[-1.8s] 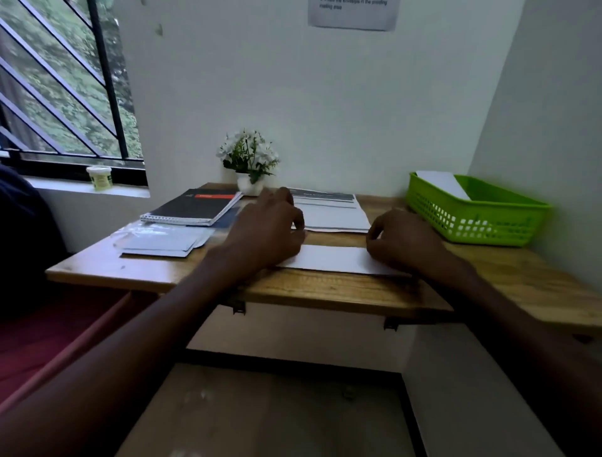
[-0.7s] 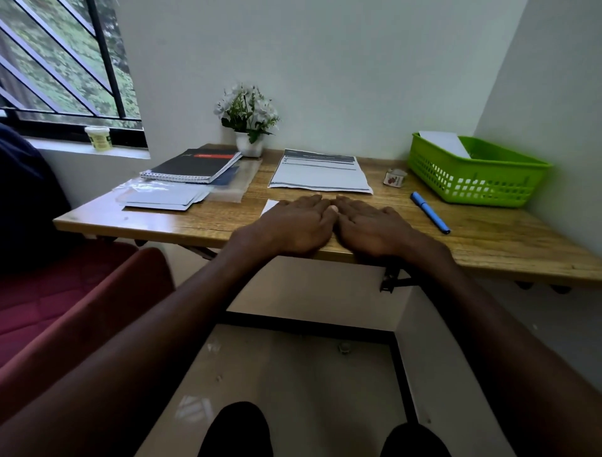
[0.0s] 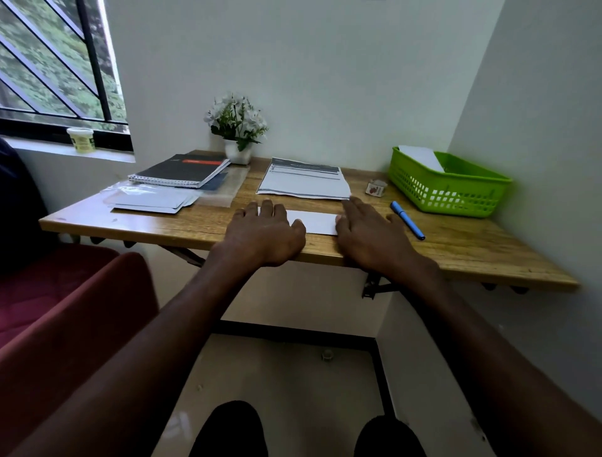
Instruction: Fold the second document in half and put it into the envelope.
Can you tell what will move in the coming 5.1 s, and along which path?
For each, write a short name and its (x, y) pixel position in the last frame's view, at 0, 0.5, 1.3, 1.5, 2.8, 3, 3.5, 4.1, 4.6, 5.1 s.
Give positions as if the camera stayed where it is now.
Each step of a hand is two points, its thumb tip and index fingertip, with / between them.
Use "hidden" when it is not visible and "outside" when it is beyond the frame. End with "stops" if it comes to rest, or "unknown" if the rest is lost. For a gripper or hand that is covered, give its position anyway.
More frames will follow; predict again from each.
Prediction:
folded white document: (314, 222) (319, 223) (327, 159) (320, 162) (296, 176) stops
long white envelope: (150, 201) (150, 201) (150, 201) (150, 201) (150, 201) (150, 201) (141, 197) (138, 184) (178, 132) (281, 165)
left hand: (296, 219)/(277, 201) (296, 221)/(275, 204) (292, 169)/(290, 173) (299, 163)/(292, 167) (141, 153)/(144, 164) (131, 163)/(137, 177) (126, 179)/(138, 185) (105, 138)/(132, 181) (141, 109)/(160, 145) (304, 124)/(304, 143)
right hand: (338, 216)/(343, 198) (340, 225)/(360, 216) (338, 157)/(353, 165) (327, 163)/(337, 160) (250, 151)/(259, 167) (179, 183)/(181, 185) (143, 200)/(152, 197) (150, 181)/(145, 182) (239, 99)/(235, 93) (315, 108)/(313, 101)

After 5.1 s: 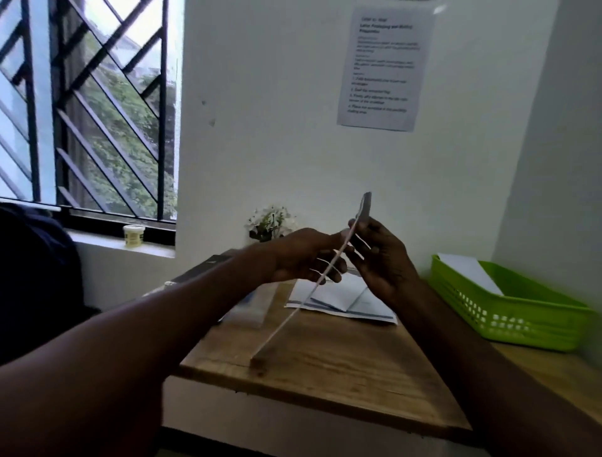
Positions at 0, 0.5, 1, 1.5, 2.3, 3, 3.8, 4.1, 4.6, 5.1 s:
folded white document: (340, 292) (355, 284) (353, 279) (354, 286) (373, 255) (365, 244) (344, 249) (350, 258) (360, 254) (361, 259)
long white envelope: (320, 281) (306, 308) (295, 322) (303, 328) (302, 332) (303, 334) (304, 333) (302, 336) (308, 322) (301, 325)
left hand: (345, 241)/(345, 259) (317, 266)/(318, 259) (316, 279)/(317, 278) (318, 275)/(313, 276) (325, 274)/(321, 277) (341, 290)/(341, 278) (342, 284)/(338, 272) (343, 286)/(338, 275) (341, 280)/(337, 281) (341, 283)/(335, 284)
right hand: (356, 227)/(354, 220) (338, 289)/(351, 295) (346, 295)/(356, 291) (346, 298)/(362, 286) (374, 256)/(371, 242) (359, 260)/(360, 242) (344, 257)/(340, 247) (344, 264)/(344, 264) (353, 256)/(353, 259) (358, 256)/(359, 260)

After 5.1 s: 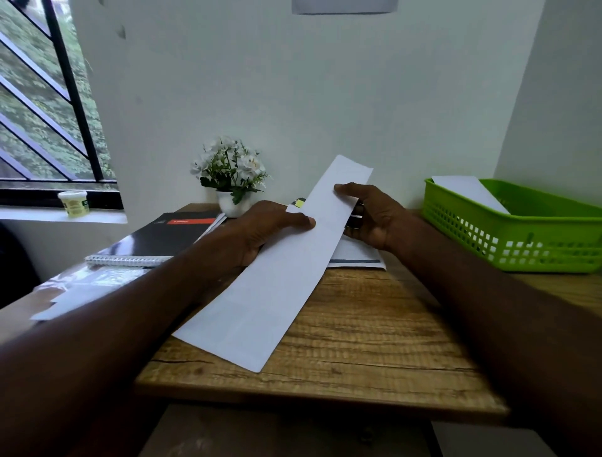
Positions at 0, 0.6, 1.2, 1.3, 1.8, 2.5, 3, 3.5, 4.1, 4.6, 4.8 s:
folded white document: (334, 193) (330, 194) (330, 195) (326, 198) (321, 205) (320, 203) (320, 206) (317, 211) (317, 212) (315, 211) hidden
right hand: (333, 191)/(336, 195) (329, 200)/(331, 200) (335, 195)/(337, 195) (331, 201)/(333, 199) (330, 205)/(333, 205) (331, 199)/(333, 199) (328, 202)/(329, 202) (322, 213)/(321, 210) (321, 216)/(318, 203) stops

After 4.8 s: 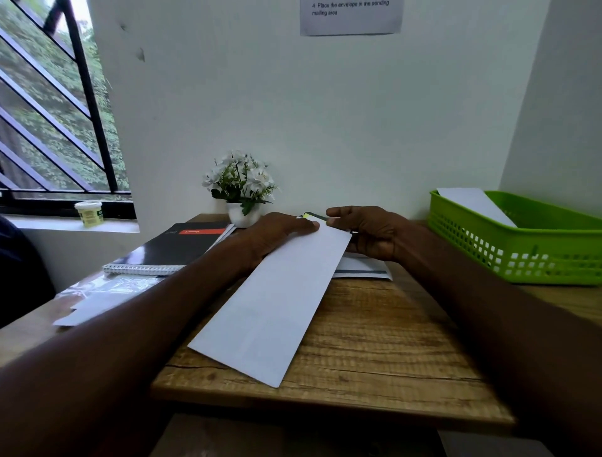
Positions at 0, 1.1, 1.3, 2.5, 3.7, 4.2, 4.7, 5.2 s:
long white envelope: (282, 296) (280, 295) (276, 301) (285, 294) (289, 289) (291, 284) (309, 282) (305, 289)
left hand: (319, 228)/(315, 237) (303, 210)/(302, 230) (305, 213)/(307, 230) (309, 214)/(303, 232) (306, 220)/(297, 226) (306, 214)/(297, 217) (297, 213)/(296, 217) (309, 219)/(306, 222)
right hand: (328, 227)/(325, 216) (325, 198)/(321, 224) (321, 200)/(321, 229) (320, 198)/(322, 227) (319, 228)/(315, 218) (321, 212)/(319, 215) (330, 215)/(327, 205) (321, 224)/(316, 214)

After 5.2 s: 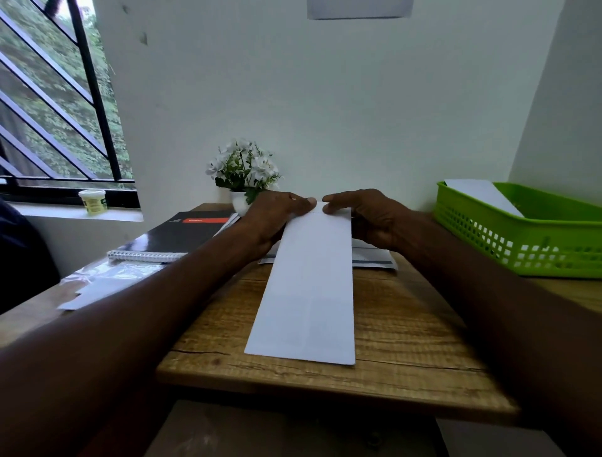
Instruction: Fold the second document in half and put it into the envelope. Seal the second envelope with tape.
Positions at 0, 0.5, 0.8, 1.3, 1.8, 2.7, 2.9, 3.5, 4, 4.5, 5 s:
long white envelope: (309, 279) (322, 272) (326, 275) (332, 276) (339, 276) (332, 255) (323, 235) (306, 301) (319, 311) (345, 301) (347, 303)
left hand: (314, 207)/(311, 211) (310, 200)/(303, 204) (313, 202)/(309, 210) (314, 190)/(310, 205) (310, 203)/(307, 206) (293, 196)/(291, 199) (278, 182)/(273, 185) (229, 299)/(243, 296) (307, 308)/(305, 288) (317, 306)/(317, 274) (308, 302)/(312, 267)
right hand: (326, 213)/(321, 203) (340, 196)/(336, 199) (323, 208)/(321, 196) (325, 206)/(321, 194) (349, 198)/(345, 191) (318, 213)/(322, 219) (329, 229)/(327, 224) (379, 327)/(366, 308) (340, 336)/(327, 321) (315, 288)/(309, 277) (388, 309)/(395, 280)

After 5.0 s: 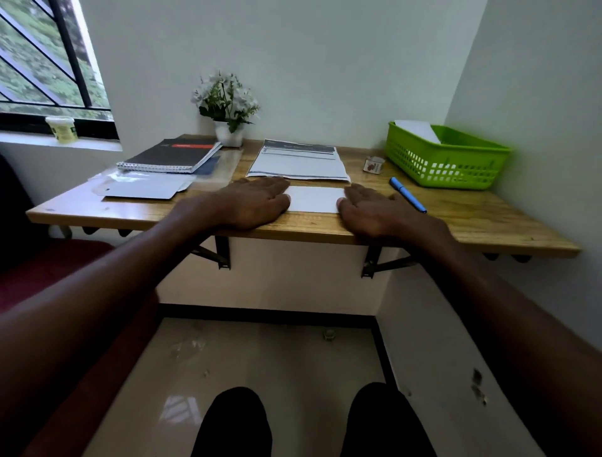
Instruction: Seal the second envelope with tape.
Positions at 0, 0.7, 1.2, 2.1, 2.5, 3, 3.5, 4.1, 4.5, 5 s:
small stamp with clear tape: (373, 165) (373, 165) (373, 165) (368, 163) (326, 123) (324, 119) (323, 115) (328, 124) stops
left hand: (287, 194)/(289, 175) (294, 199)/(293, 180) (330, 137)/(314, 148) (319, 134)/(325, 135) (326, 136)/(319, 105) (333, 132)/(320, 107) (314, 110)/(323, 120) (318, 118)/(324, 125) (316, 119)/(323, 125) (315, 124)/(325, 128)
right hand: (340, 199)/(347, 186) (335, 198)/(343, 183) (372, 151)/(376, 153) (368, 161)/(377, 155) (333, 131)/(330, 127) (331, 128)/(327, 124) (341, 121)/(336, 108) (336, 124)/(329, 126) (341, 124)/(328, 124) (332, 130)/(326, 130)

